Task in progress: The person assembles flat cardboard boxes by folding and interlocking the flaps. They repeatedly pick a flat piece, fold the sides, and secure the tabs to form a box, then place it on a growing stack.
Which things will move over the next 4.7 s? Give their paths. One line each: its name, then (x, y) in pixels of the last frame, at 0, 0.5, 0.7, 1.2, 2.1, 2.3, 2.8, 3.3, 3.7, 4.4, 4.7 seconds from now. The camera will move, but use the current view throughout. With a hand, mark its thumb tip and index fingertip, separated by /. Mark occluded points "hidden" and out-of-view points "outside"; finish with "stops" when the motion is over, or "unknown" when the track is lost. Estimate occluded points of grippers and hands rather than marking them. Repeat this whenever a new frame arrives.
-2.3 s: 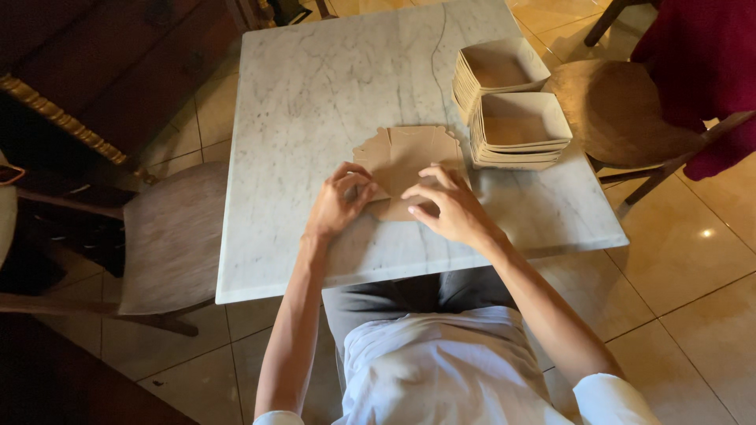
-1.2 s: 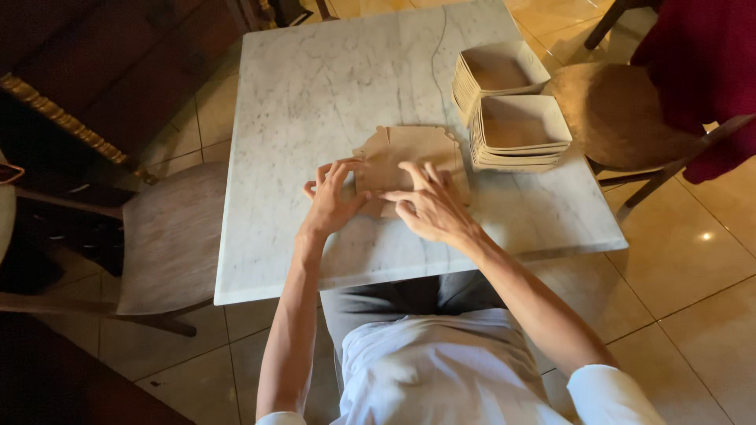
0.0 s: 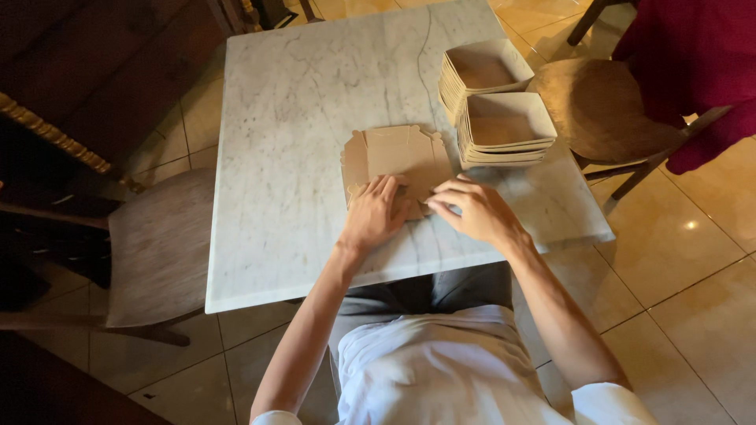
left hand: (408, 205)/(403, 189) (410, 206)/(414, 200) (409, 207)/(409, 204) (409, 207)/(409, 204) (393, 218)/(391, 220) (376, 220)/(373, 218) (376, 212)/(369, 208) (374, 191)/(360, 178) (371, 200)/(370, 188) stops
right hand: (430, 203)/(432, 203) (432, 184)/(437, 171) (437, 204)/(427, 194) (449, 214)/(437, 203) (402, 219)/(407, 211) (415, 214)/(413, 197) (409, 204)/(408, 199) (397, 179)/(395, 163) (370, 216)/(374, 197) (435, 200)/(434, 187) (433, 193)/(445, 173)

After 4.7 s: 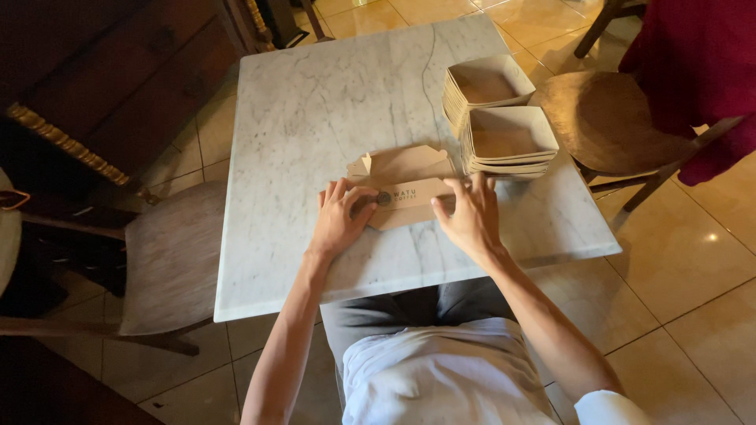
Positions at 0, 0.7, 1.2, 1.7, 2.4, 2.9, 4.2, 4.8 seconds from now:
left hand: (374, 210)/(375, 196) (372, 214)/(375, 212) (354, 214)/(371, 216) (370, 218)/(380, 211) (373, 220)/(382, 215) (387, 234)/(387, 212) (368, 210)/(358, 187) (369, 215)/(369, 198)
right hand: (437, 203)/(450, 184) (390, 236)/(393, 206) (410, 213)/(409, 211) (402, 189)/(402, 186) (398, 219)/(398, 203) (411, 197)/(421, 195) (402, 228)/(388, 221) (404, 223)/(392, 218)

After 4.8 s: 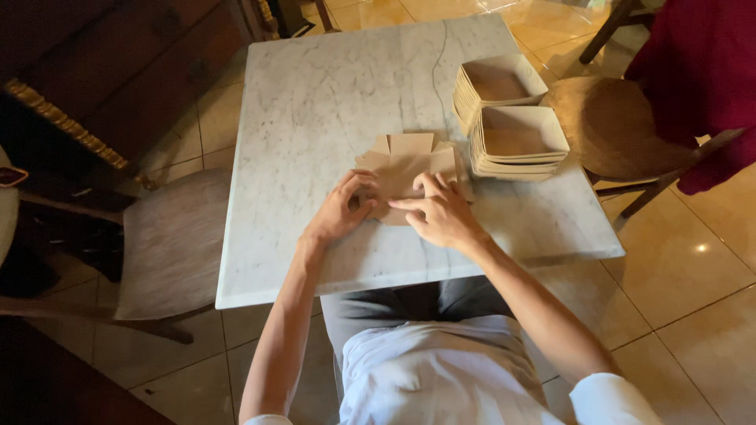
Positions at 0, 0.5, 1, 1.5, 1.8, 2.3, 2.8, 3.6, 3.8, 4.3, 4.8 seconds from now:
brown cardboard folding box: (411, 175) (406, 172) (406, 170) (408, 167) (407, 168) (406, 169) (407, 166) (421, 148) (424, 148) (425, 147) (424, 164)
left hand: (377, 206)/(377, 189) (417, 195)/(420, 174) (432, 213)/(426, 194) (432, 211)/(432, 195) (429, 213)/(432, 195) (432, 215)/(425, 190) (411, 203)/(410, 196) (413, 144)/(414, 153) (422, 142)/(421, 152) (424, 147)/(422, 157) (422, 161)/(422, 169)
right hand: (412, 216)/(399, 210) (439, 225)/(444, 199) (443, 182)/(446, 179) (452, 206)/(446, 202) (463, 206)/(452, 200) (446, 206)/(448, 200) (445, 201)/(445, 197) (433, 150)/(437, 141) (433, 146)/(438, 142) (436, 153)/(443, 148) (422, 164)/(446, 167)

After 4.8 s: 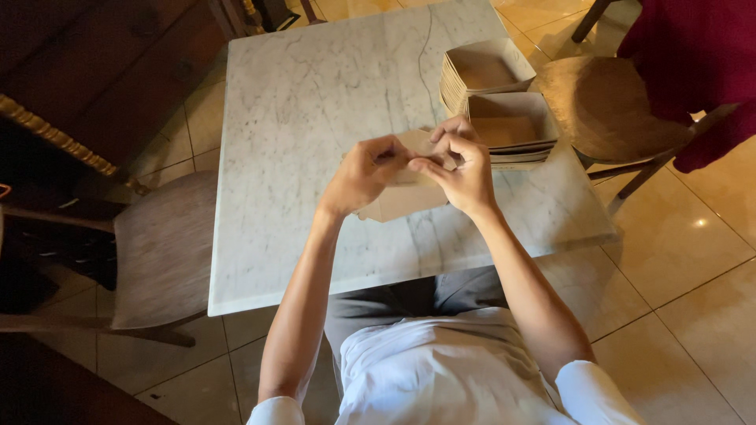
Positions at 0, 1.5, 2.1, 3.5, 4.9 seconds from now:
left hand: (408, 159)/(408, 167) (393, 154)/(386, 156) (392, 157)/(387, 150) (413, 152)/(397, 130) (399, 152)/(384, 127)
right hand: (408, 162)/(433, 163) (423, 176)/(435, 114) (420, 165)/(422, 164) (418, 144)/(414, 139) (455, 148)/(460, 142)

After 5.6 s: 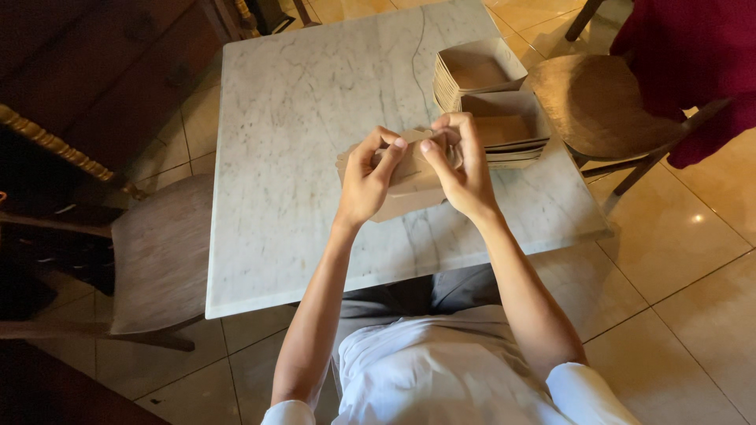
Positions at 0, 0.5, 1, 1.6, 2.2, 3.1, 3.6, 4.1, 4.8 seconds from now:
brown cardboard folding box: (413, 161) (411, 169) (411, 168) (402, 169) (404, 162) (411, 158) (402, 163) (402, 171) (401, 172)
left hand: (400, 142)/(403, 156) (404, 144)/(407, 159) (405, 153)/(398, 170) (384, 153)/(385, 164) (396, 157)/(386, 156) (400, 161)/(392, 166) (377, 153)/(383, 165) (390, 154)/(396, 158) (404, 167)/(403, 171)
right hand: (425, 143)/(429, 134) (422, 161)/(425, 160) (422, 158)/(431, 166) (430, 155)/(424, 165) (404, 156)/(397, 145) (396, 179)/(400, 138) (413, 151)/(417, 152) (405, 154)/(406, 156) (405, 155)/(412, 168)

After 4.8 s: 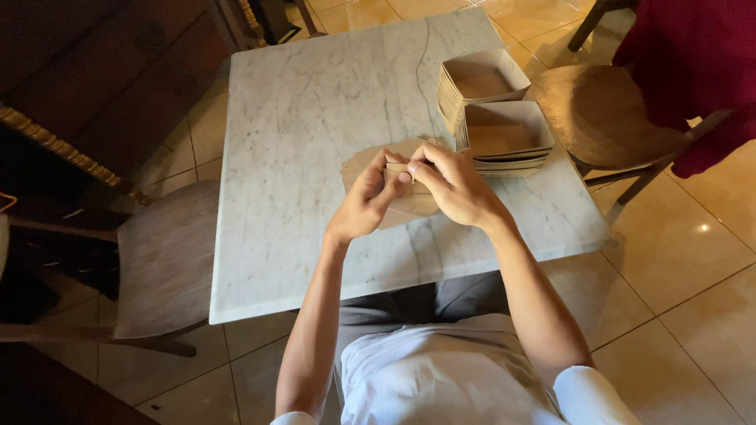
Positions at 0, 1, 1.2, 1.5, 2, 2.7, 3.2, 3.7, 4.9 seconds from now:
brown cardboard folding box: (406, 181) (405, 179) (405, 178) (407, 179) (408, 179) (410, 179) (406, 178) (404, 171) (400, 157)
left hand: (409, 176)/(408, 180) (409, 187)/(406, 168) (410, 176)/(404, 172) (415, 172)/(404, 173) (405, 172)/(393, 177) (393, 177)/(405, 157) (398, 175)/(399, 156) (412, 176)/(405, 172) (399, 177)/(345, 157)
right hand: (411, 164)/(417, 176) (414, 162)/(416, 171) (415, 161)/(419, 171) (416, 161)/(424, 172) (412, 165)/(418, 169) (419, 158)/(425, 169) (409, 167)/(411, 165) (424, 163)/(425, 172) (412, 216)/(419, 161)

